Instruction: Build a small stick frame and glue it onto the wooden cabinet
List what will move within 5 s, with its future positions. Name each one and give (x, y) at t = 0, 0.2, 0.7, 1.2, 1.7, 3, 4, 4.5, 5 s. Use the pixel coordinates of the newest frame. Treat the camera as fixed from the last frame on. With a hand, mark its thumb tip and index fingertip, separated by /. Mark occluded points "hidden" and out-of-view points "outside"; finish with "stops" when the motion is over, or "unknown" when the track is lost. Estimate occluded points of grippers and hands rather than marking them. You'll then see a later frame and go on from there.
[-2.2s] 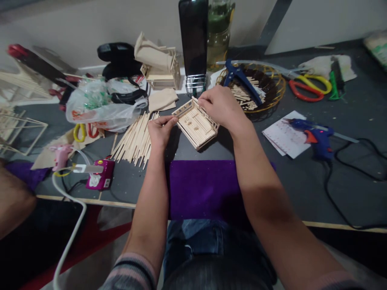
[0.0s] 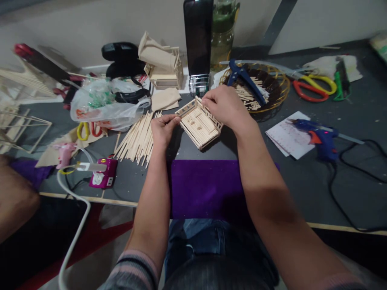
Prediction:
left hand: (180, 118)/(180, 118) (180, 118)/(180, 118) (179, 118)/(180, 118) (179, 118)/(179, 118) (179, 118)/(181, 118) (176, 121)/(179, 120) (172, 122)/(177, 125) stops

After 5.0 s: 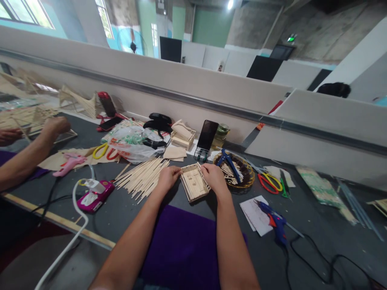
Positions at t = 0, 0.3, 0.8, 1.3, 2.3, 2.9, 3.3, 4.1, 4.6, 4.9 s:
wooden stick cabinet: (195, 184) (199, 185) (216, 195) (217, 193) (215, 192) (218, 192) stops
small stick frame: (189, 168) (190, 171) (203, 186) (203, 186) (204, 187) (204, 185) stops
left hand: (181, 172)/(182, 175) (183, 177)/(185, 177) (199, 196)/(200, 196) (200, 196)/(200, 198) (202, 198)/(203, 200) stops
right hand: (202, 167)/(199, 172) (204, 168)/(200, 171) (215, 177)/(210, 178) (220, 190)/(215, 186) (213, 194)/(211, 188) (229, 193)/(225, 192) (234, 195)/(231, 197) (231, 203)/(230, 206) (223, 195)/(220, 191) (225, 192)/(221, 191)

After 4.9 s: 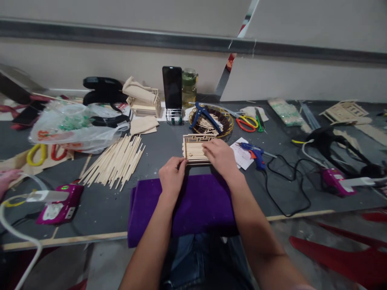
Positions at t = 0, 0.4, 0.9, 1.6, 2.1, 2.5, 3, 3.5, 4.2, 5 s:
left hand: (185, 160)/(186, 161) (185, 160)/(186, 161) (185, 160)/(186, 161) (185, 160)/(186, 161) (183, 159)/(181, 157) (188, 142)/(184, 136) stops
right hand: (205, 148)/(202, 149) (215, 140)/(211, 140) (196, 152)/(195, 153) (200, 159)/(196, 154) (178, 168)/(181, 153) (183, 165)/(183, 150) (185, 163)/(183, 149) (192, 178)/(187, 168) (191, 178)/(187, 161) (261, 158)/(261, 156)

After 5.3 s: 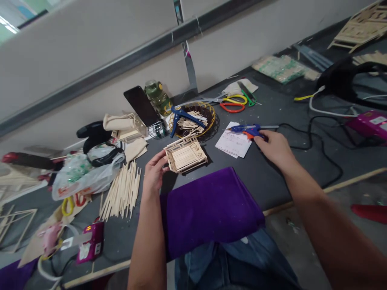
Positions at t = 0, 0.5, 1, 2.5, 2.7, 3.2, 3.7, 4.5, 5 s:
small stick frame: (171, 160) (171, 160) (171, 161) (171, 160) (171, 161) (169, 162) (168, 163) (164, 166) (164, 166)
blue hot glue gun: (250, 131) (263, 123) (276, 119) (191, 152) stops
left hand: (170, 157)/(168, 150) (169, 157)/(168, 150) (169, 157)/(168, 151) (170, 156)/(167, 158) (169, 156)/(167, 158) (168, 157)/(167, 157) (166, 158)/(166, 159) (161, 160)/(163, 160) (161, 160)/(163, 160)
right hand: (256, 137)/(255, 133) (260, 136)/(268, 128) (262, 130)/(263, 131) (187, 158)/(186, 155) (186, 159)/(185, 156) (184, 160)/(184, 154) (183, 161)/(184, 156) (181, 163)/(184, 159) unknown

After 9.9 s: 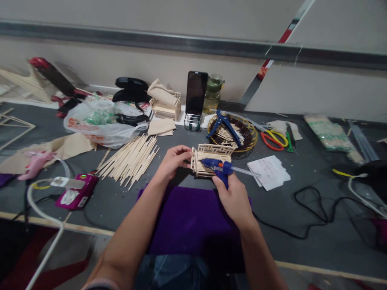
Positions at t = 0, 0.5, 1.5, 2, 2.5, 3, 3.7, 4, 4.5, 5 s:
blue hot glue gun: (219, 167) (219, 168) (218, 171) (218, 172) (219, 173) (219, 174) (219, 176) stops
right hand: (216, 176)/(215, 169) (217, 178)/(216, 171) (216, 179)/(213, 173) (215, 180)/(213, 177) (216, 182)/(214, 179) (216, 183)/(214, 182) (217, 185)/(214, 183) stops

